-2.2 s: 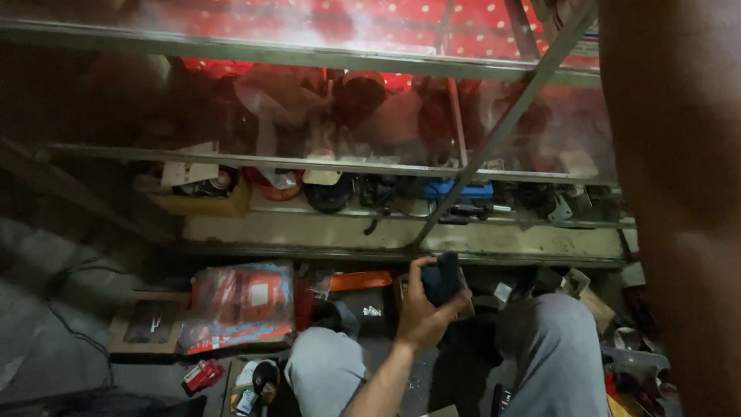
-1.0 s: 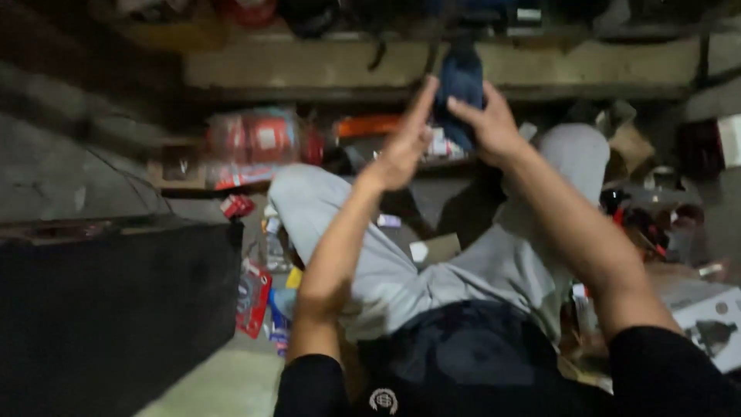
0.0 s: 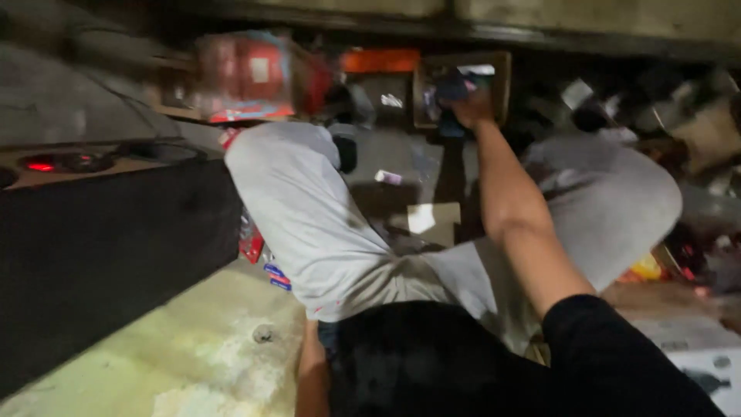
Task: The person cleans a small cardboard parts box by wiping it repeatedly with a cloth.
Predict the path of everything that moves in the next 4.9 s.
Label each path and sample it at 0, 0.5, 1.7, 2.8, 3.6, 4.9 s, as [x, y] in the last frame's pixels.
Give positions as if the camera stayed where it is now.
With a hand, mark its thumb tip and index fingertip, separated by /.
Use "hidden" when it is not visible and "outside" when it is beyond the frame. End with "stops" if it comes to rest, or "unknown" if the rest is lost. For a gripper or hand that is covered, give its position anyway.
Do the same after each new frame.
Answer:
dark blue cloth: [452, 97] [450, 102] [506, 72] [516, 92] [464, 96] [477, 121]
small red, white and blue parts box: hidden [433, 107] [459, 59] [419, 84] [441, 81] [442, 107]
left hand: [306, 273]/[298, 257] [287, 273]/[278, 261] [404, 122]/[394, 29] [388, 107]/[433, 30] [432, 104]/[455, 64] [455, 146]/[443, 51]
right hand: [438, 103]/[457, 93] [443, 118]/[456, 115] [522, 78]/[502, 41] [529, 96]/[508, 77] [452, 117]/[471, 78] [468, 131]/[470, 109]

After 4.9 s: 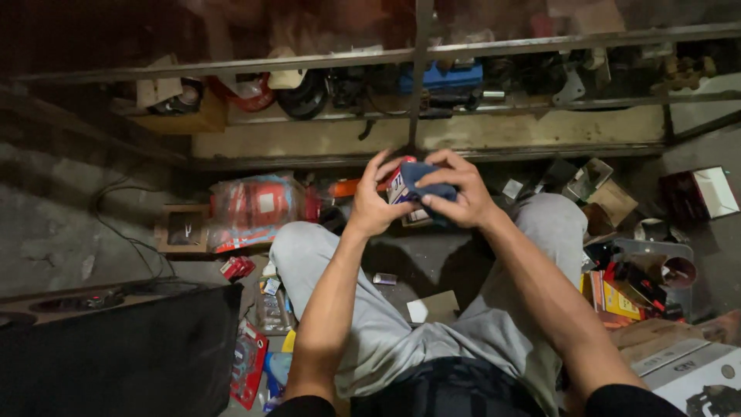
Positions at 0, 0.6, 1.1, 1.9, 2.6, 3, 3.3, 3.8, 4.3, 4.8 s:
dark blue cloth: [430, 185] [426, 176] [442, 163] [419, 172] [415, 183] [416, 176] [401, 191] [404, 181] [414, 175] [414, 174]
small red, white and blue parts box: [401, 184] [404, 192] [411, 186] [399, 186] [394, 184] [396, 190] [381, 168] [381, 177] [394, 190] [393, 186]
left hand: [419, 210]/[390, 147] [420, 214]/[395, 152] [423, 216]/[398, 149] [409, 195]/[397, 152] [401, 199]/[402, 161] [398, 198]/[400, 162] [382, 183]/[383, 153] [369, 184]/[377, 155] [384, 193]/[390, 163] [398, 198]/[398, 164]
right hand: [426, 194]/[422, 178] [423, 186]/[421, 172] [438, 159]/[436, 147] [413, 190]/[416, 163] [408, 189]/[415, 170] [407, 187]/[413, 168] [398, 194]/[403, 176] [396, 189]/[401, 173] [401, 180]/[406, 168] [408, 179]/[414, 163]

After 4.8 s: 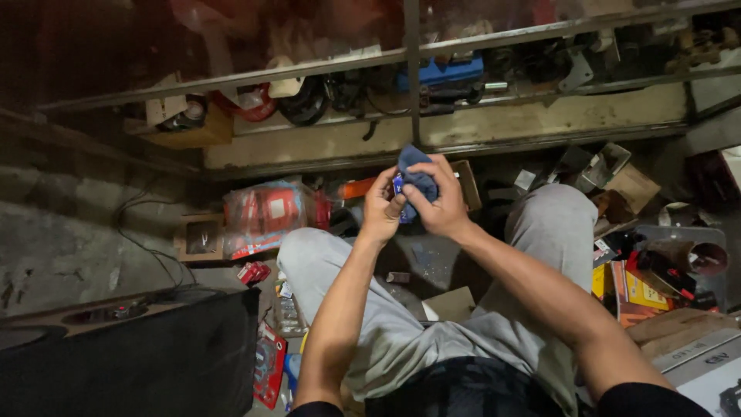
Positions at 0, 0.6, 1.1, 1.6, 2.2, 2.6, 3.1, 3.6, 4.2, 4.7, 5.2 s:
dark blue cloth: [417, 176] [439, 168] [426, 171] [417, 179] [418, 163] [416, 179] [420, 184] [427, 164] [431, 182] [402, 191] [424, 175]
small red, white and blue parts box: [398, 188] [405, 185] [400, 183] [391, 180] [400, 193] [400, 200] [399, 202] [405, 196] [391, 182] [371, 181] [393, 193]
left hand: [403, 200]/[403, 166] [396, 205]/[399, 155] [395, 199]/[386, 155] [390, 195]/[377, 155] [389, 192]/[398, 168] [403, 200]/[396, 163] [414, 212]/[379, 155] [413, 217]/[390, 161] [366, 175]/[381, 156] [351, 175]/[368, 170] [370, 177]/[385, 173]
right hand: [411, 181]/[416, 165] [430, 157]/[435, 143] [414, 171]/[417, 157] [406, 188]/[409, 173] [407, 176]/[410, 163] [413, 176]/[413, 167] [415, 192]/[413, 181] [414, 173]/[415, 165] [426, 152]/[420, 146] [394, 200]/[392, 184] [413, 171]/[416, 154]

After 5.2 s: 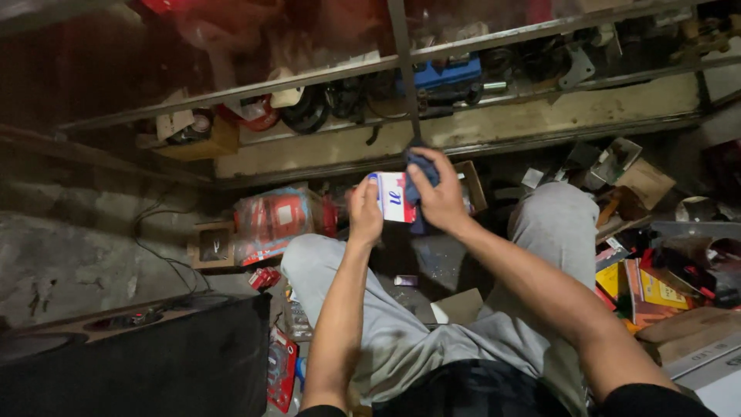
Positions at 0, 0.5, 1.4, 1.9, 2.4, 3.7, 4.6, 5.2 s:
dark blue cloth: [420, 177] [422, 184] [430, 216] [409, 189] [420, 175] [428, 169] [412, 186] [403, 202]
small red, white and blue parts box: [393, 196] [388, 193] [388, 192] [382, 182] [385, 190] [398, 177] [380, 184] [375, 185]
left hand: [369, 180]/[384, 176] [368, 180]/[384, 178] [400, 217]/[362, 152] [369, 201]/[377, 162] [366, 203]/[382, 165] [391, 201]/[379, 178] [400, 208]/[357, 157] [393, 207]/[358, 158]
right hand: [409, 174]/[412, 156] [428, 157]/[422, 154] [411, 177]/[400, 176] [408, 189]/[410, 168] [410, 180]/[412, 164] [426, 160]/[423, 147] [405, 193]/[395, 175] [401, 200]/[392, 187]

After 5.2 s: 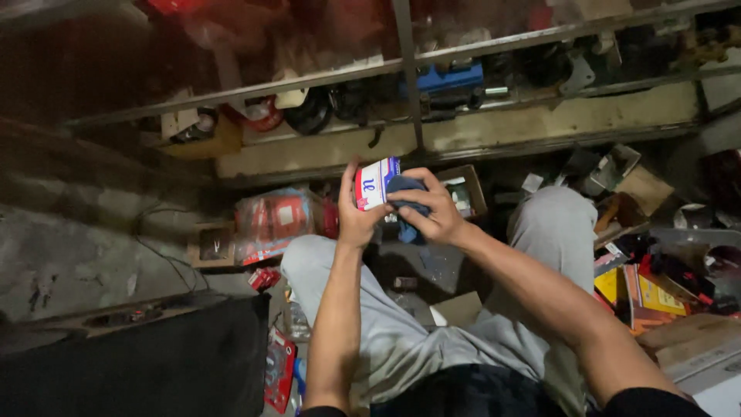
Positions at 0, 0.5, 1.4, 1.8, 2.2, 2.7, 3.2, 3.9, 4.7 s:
dark blue cloth: [406, 200] [422, 190] [408, 181] [398, 202] [409, 177] [413, 174] [402, 196] [417, 174] [415, 171]
small red, white and blue parts box: [377, 183] [382, 175] [390, 190] [392, 183] [394, 200] [392, 193] [389, 185] [393, 192] [400, 190]
left hand: [396, 205]/[361, 155] [402, 202]/[363, 155] [371, 188]/[408, 174] [371, 188]/[408, 181] [379, 192]/[410, 183] [370, 189]/[405, 181] [367, 189]/[403, 180] [366, 188]/[399, 176] [380, 185]/[390, 159]
right hand: [404, 199]/[396, 185] [420, 160]/[415, 150] [401, 187]/[402, 159] [391, 212]/[389, 177] [402, 189]/[396, 168] [399, 191]/[397, 171] [397, 194]/[404, 176] [402, 178]/[414, 166] [412, 165]/[420, 155]

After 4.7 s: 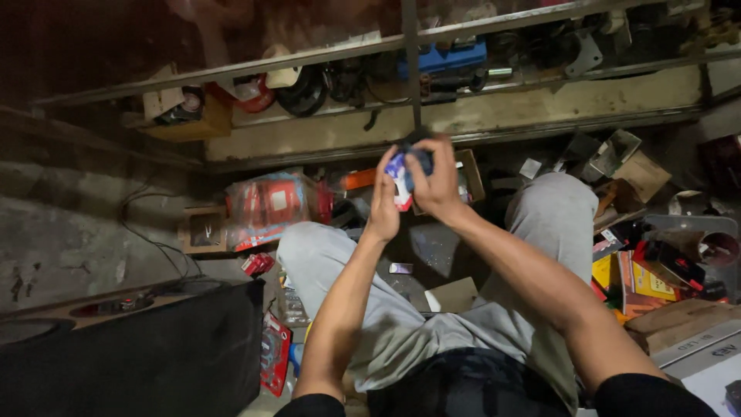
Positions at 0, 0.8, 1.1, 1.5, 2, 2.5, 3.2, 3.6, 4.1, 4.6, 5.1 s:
dark blue cloth: [416, 161] [420, 162] [421, 164] [432, 169] [426, 167] [399, 205] [411, 201] [407, 212] [415, 178] [430, 167] [423, 171]
small red, white and blue parts box: [399, 181] [385, 171] [398, 169] [389, 165] [392, 168] [393, 165] [396, 169] [395, 162] [391, 162] [396, 166] [397, 170]
left hand: [380, 175]/[390, 148] [374, 171]/[375, 161] [398, 180]/[389, 157] [397, 172]/[388, 161] [387, 179]/[384, 163] [382, 177]/[382, 161] [376, 190]/[387, 163] [378, 187]/[384, 161] [391, 172]/[384, 161] [394, 176]/[385, 163] [391, 180]/[389, 164]
right hand: [412, 155]/[421, 145] [416, 157]/[423, 150] [428, 145]/[427, 138] [435, 129]/[442, 120] [411, 158]/[412, 147] [399, 188]/[400, 169] [408, 181]/[402, 166] [405, 192]/[398, 180] [413, 171]/[416, 158] [429, 156]/[435, 140] [420, 157]/[422, 143]

